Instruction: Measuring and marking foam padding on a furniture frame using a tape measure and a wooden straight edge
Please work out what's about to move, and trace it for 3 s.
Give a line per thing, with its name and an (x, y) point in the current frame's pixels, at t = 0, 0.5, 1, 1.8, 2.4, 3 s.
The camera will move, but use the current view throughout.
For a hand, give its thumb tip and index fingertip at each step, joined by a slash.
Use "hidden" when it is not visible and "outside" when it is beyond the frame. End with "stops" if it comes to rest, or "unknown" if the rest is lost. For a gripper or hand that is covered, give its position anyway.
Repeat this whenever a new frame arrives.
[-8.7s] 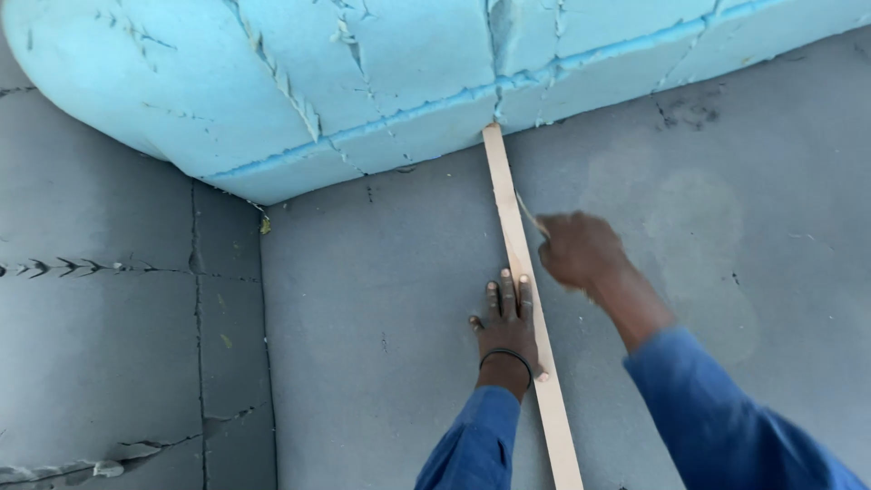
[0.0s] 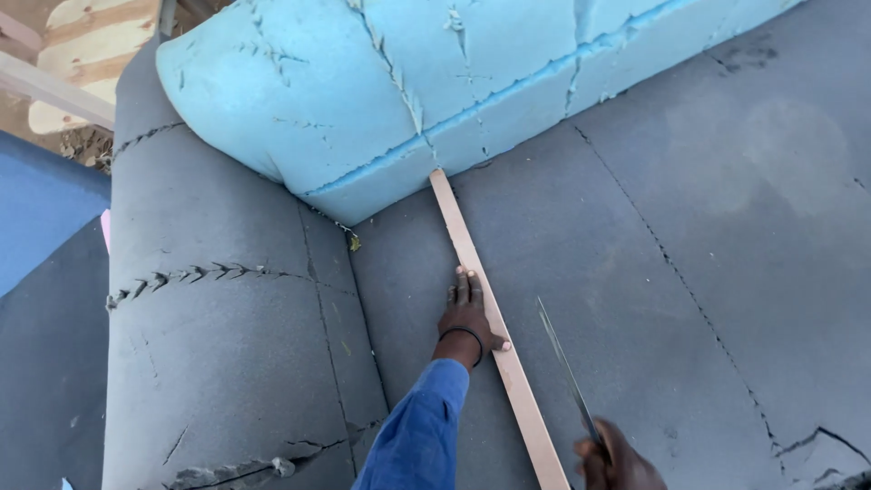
wooden straight edge: (502, 347) (500, 329) (495, 316) (497, 317) (502, 322) (504, 345)
long-bladed knife: (574, 388) (526, 304) (477, 220) (466, 217) (469, 224) (480, 265)
right hand: (589, 444)/(590, 420) (503, 275)/(505, 245) (493, 259)/(489, 236) (479, 247)/(476, 229) (478, 244)/(478, 229) (488, 293)/(486, 286)

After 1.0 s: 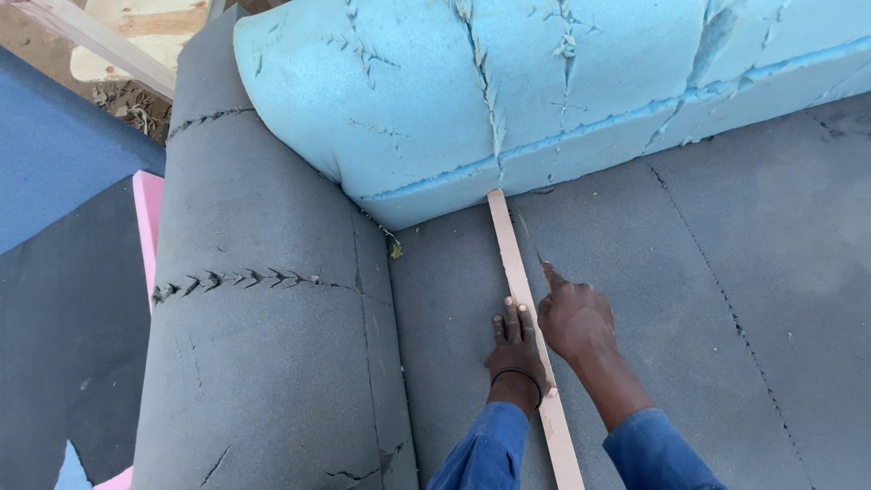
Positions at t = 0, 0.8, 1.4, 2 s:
wooden straight edge: (540, 358) (541, 358) (543, 363) (541, 385)
long-bladed knife: (539, 256) (527, 251) (527, 258) (541, 309)
right hand: (552, 302)/(547, 274) (538, 285)/(534, 264) (536, 282)/(534, 263) (548, 342)/(542, 330)

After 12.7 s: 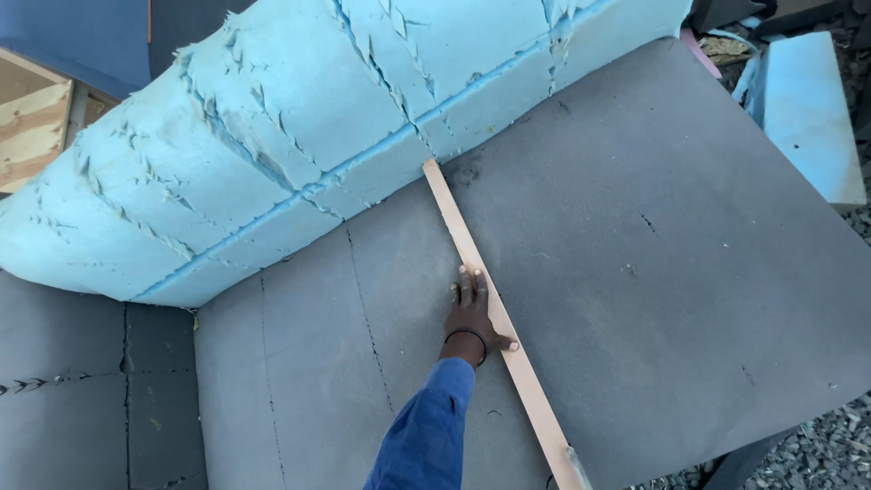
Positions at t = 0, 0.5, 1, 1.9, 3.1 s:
wooden straight edge: (505, 333) (503, 324) (505, 323) (493, 302) (508, 340)
long-bladed knife: hidden hidden (556, 324) (451, 198) (566, 429)

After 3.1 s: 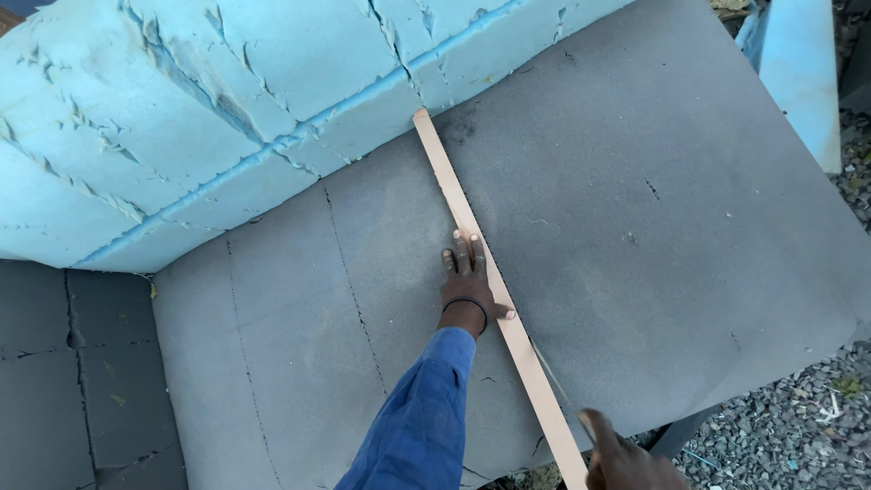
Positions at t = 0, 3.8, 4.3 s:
wooden straight edge: (504, 306) (675, 315) (707, 240)
left hand: (514, 316)/(472, 238) (697, 287)/(619, 215) (718, 256)/(667, 189)

